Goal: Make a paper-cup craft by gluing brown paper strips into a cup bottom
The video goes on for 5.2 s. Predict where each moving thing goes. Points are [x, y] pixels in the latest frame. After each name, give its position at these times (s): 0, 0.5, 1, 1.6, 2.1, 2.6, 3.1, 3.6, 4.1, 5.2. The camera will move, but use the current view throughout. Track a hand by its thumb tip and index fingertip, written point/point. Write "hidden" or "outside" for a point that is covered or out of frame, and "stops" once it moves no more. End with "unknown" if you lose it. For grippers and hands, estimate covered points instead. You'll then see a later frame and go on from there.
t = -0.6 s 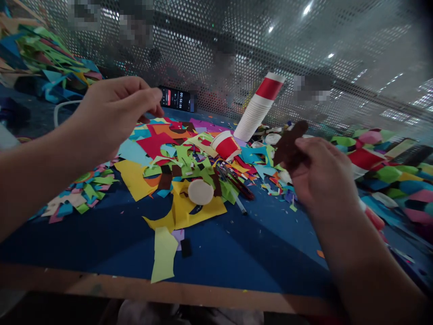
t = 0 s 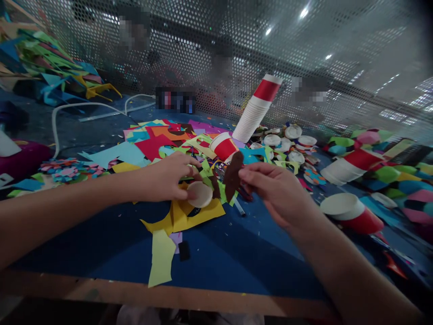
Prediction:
brown paper cutout: [233, 176] [214, 182] [213, 186] [211, 190] [210, 192] [210, 194] [208, 191] [209, 189] [209, 187] [209, 192]
white paper cup bottom: [199, 194] [201, 180] [211, 183] [211, 188] [209, 188] stops
left hand: [193, 193]/[199, 182] [209, 177]/[204, 165] [214, 189]/[212, 172] [213, 190]/[214, 180] [208, 193]/[211, 175] [208, 194]/[212, 175] [207, 190]/[210, 174] [209, 192]/[209, 176] [209, 191]/[208, 187] [208, 198]/[207, 184]
right hand: [236, 171]/[239, 173] [216, 179]/[224, 182] [214, 179]/[225, 170] [211, 184]/[216, 178] [211, 190]/[216, 177] [212, 191]/[216, 177] [210, 194]/[211, 175] [211, 195]/[213, 174] [210, 192]/[215, 178] [211, 199]/[213, 178]

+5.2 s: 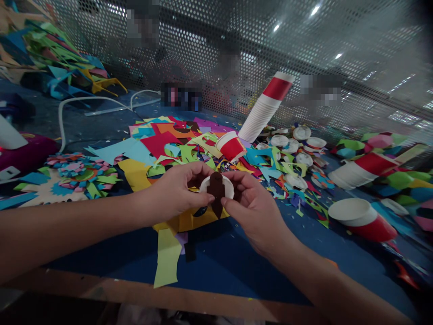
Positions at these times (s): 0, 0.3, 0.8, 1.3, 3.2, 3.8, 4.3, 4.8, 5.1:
brown paper cutout: [216, 193] [217, 189] [217, 190] [216, 191] [216, 204] [230, 239] [236, 233] [233, 238] [233, 238]
white paper cup bottom: [216, 190] [217, 192] [217, 193] [216, 192] [216, 205] [232, 241] [239, 238] [233, 236] [233, 236]
left hand: [216, 199]/[215, 184] [223, 192]/[217, 188] [220, 191]/[214, 188] [220, 195]/[213, 188] [219, 211]/[218, 182] [231, 247]/[236, 207] [236, 249]/[237, 217] [191, 212]/[188, 181] [196, 196]/[197, 174]
right hand: [219, 201]/[221, 178] [218, 193]/[221, 179] [217, 194]/[220, 181] [217, 195]/[220, 180] outside/[423, 144] [285, 191]/[283, 187] [260, 169]/[262, 165] [312, 173]/[315, 171] [358, 266]/[351, 258]

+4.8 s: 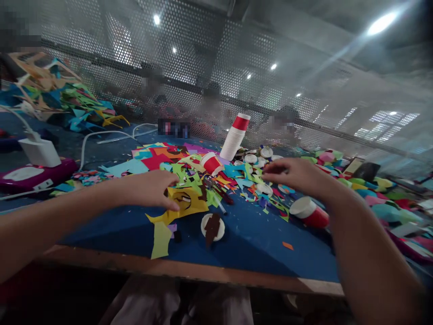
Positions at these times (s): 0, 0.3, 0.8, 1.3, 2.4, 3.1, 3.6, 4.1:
left hand: [180, 207]/[178, 188] [184, 197]/[185, 184] [203, 196]/[203, 198] [207, 176]/[203, 180] [204, 218]/[197, 219] [203, 241]/[206, 232] [205, 241]/[206, 235] [209, 233]/[212, 236]
right hand: [259, 176]/[264, 176] [301, 242]/[298, 238] [306, 259]/[299, 245] [273, 228]/[271, 225] [219, 230]/[215, 238] [221, 230]/[222, 238] [219, 233]/[219, 232] unknown

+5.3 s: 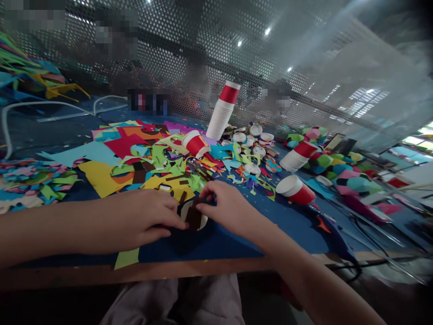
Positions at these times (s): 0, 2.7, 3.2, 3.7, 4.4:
brown paper cutout: [194, 217] [235, 220] stops
blue hot glue gun: [334, 235] hidden [295, 231] [295, 235] [297, 236]
left hand: [166, 224]/[186, 233] [217, 228]/[220, 228] [218, 226]/[217, 231] stops

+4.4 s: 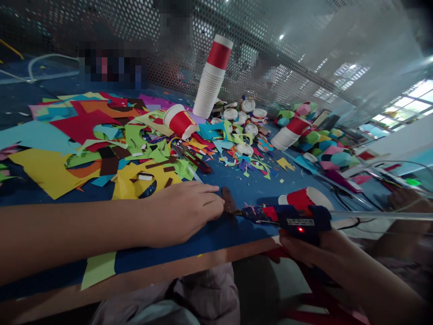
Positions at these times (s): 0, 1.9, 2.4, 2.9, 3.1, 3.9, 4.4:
blue hot glue gun: [296, 219] hidden hidden hidden [331, 218] [324, 216] [324, 216]
red and white paper cup with gold emblem: [306, 200] [306, 200] [305, 191] [304, 186] stops
left hand: [208, 217]/[211, 219] [212, 214]/[213, 219] [213, 214]/[213, 219] [211, 214]/[215, 218] [213, 215]/[215, 218] [235, 214]/[242, 200] [240, 217]/[235, 200]

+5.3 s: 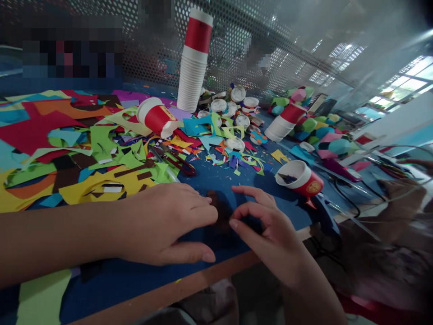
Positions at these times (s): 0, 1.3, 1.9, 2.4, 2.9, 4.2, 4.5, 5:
brown paper cutout: [221, 213] [221, 213] [220, 213] [218, 208] [217, 206] [225, 225] [218, 212] [207, 224]
white paper cup bottom: hidden hidden hidden hidden hidden hidden [134, 240] [143, 235]
right hand: [233, 217]/[231, 227] [235, 213]/[231, 222] [234, 213]/[233, 221] [232, 257]/[226, 225] [227, 250]/[221, 225] [250, 221]/[243, 210] [214, 220]/[223, 210] [213, 239]/[210, 220]

